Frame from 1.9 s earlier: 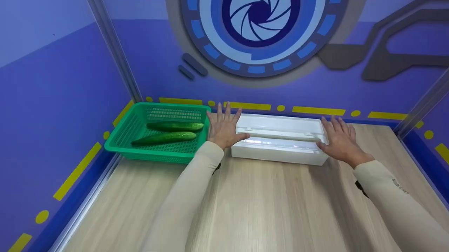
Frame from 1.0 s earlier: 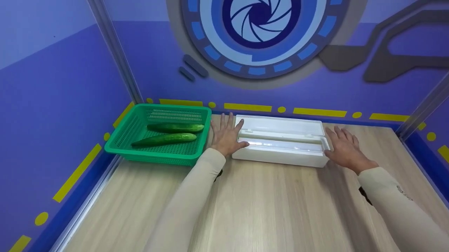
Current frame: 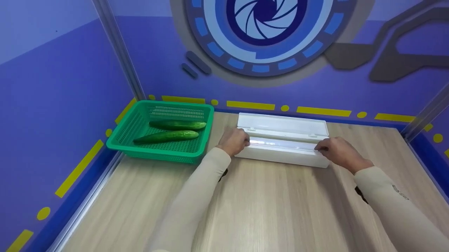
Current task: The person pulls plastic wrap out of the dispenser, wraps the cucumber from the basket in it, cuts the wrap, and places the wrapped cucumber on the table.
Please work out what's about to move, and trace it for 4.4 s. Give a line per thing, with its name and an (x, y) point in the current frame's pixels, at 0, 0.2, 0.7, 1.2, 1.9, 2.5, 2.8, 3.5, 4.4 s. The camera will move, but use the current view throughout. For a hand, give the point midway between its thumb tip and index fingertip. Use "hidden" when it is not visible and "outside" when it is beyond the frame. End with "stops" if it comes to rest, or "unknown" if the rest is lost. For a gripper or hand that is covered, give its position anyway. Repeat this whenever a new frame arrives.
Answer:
clear plastic wrap: (282, 145) (282, 145) (282, 144) (283, 142) (284, 141) (285, 140) (286, 138) (287, 135) (290, 130)
left hand: (250, 146) (250, 145) (249, 140) (250, 135) (252, 138) (250, 134) (250, 132) (250, 126) (251, 117)
right hand: (319, 154) (319, 154) (320, 149) (321, 147) (322, 146) (328, 142) (330, 139) (335, 132) (343, 125)

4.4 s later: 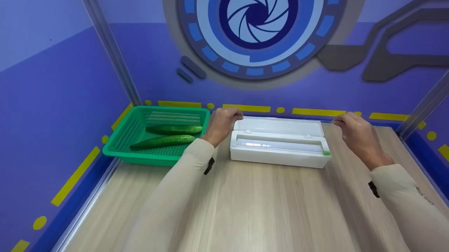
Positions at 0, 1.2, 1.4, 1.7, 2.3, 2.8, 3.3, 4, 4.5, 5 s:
clear plastic wrap: (285, 132) (286, 128) (287, 127) (288, 128) (291, 139) (287, 156) (283, 166) (282, 176) (280, 180) (279, 182)
left hand: (246, 119) (243, 112) (243, 111) (245, 112) (247, 129) (243, 158) (240, 173) (240, 193) (238, 200) (239, 204)
right hand: (337, 125) (344, 116) (345, 114) (348, 118) (351, 142) (345, 170) (335, 191) (332, 208) (328, 212) (323, 213)

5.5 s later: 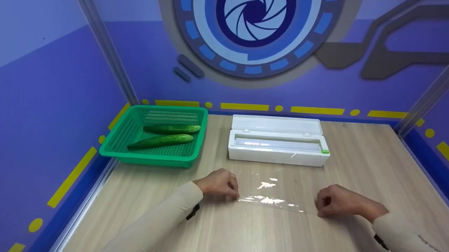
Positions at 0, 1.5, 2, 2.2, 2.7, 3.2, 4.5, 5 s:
left hand: (239, 198) (244, 195) (244, 196) (244, 197) (242, 189) (233, 158) (179, 135) (174, 137)
right hand: (321, 214) (313, 192) (316, 198) stops

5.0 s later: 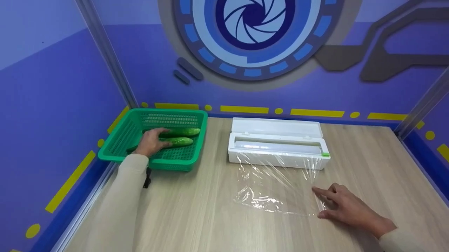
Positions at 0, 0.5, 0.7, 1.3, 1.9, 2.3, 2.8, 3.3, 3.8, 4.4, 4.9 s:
green cucumber: (160, 143) (160, 143) (160, 144) (161, 148) (167, 138) (168, 129) (178, 125) (191, 127) (207, 134) (224, 146) (236, 157)
left hand: (174, 140) (174, 145) (173, 145) (172, 149) (177, 139) (181, 132) (192, 127) (207, 129) (223, 138) (238, 150) (250, 161)

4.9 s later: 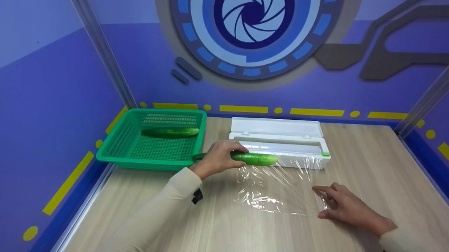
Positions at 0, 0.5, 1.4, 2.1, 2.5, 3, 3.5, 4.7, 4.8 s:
green cucumber: (236, 157) (248, 170) (270, 187) (276, 191) stops
left hand: (249, 161) (262, 174) (284, 191) (291, 195) stops
right hand: (316, 203) (317, 202) (317, 202) (316, 202) (317, 202) (317, 202) (318, 201) (326, 216) (325, 216)

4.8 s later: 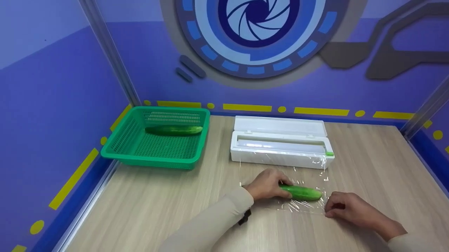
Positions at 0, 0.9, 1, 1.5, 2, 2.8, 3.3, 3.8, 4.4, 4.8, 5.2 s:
left hand: (293, 194) (294, 193) (293, 194) (294, 193) (294, 194) (293, 194) (294, 194) (294, 194) (294, 193) (287, 189) (273, 189)
right hand: (329, 216) (325, 207) (325, 205) (327, 207) (330, 196) (318, 189) (317, 187) (316, 194) (313, 198) stops

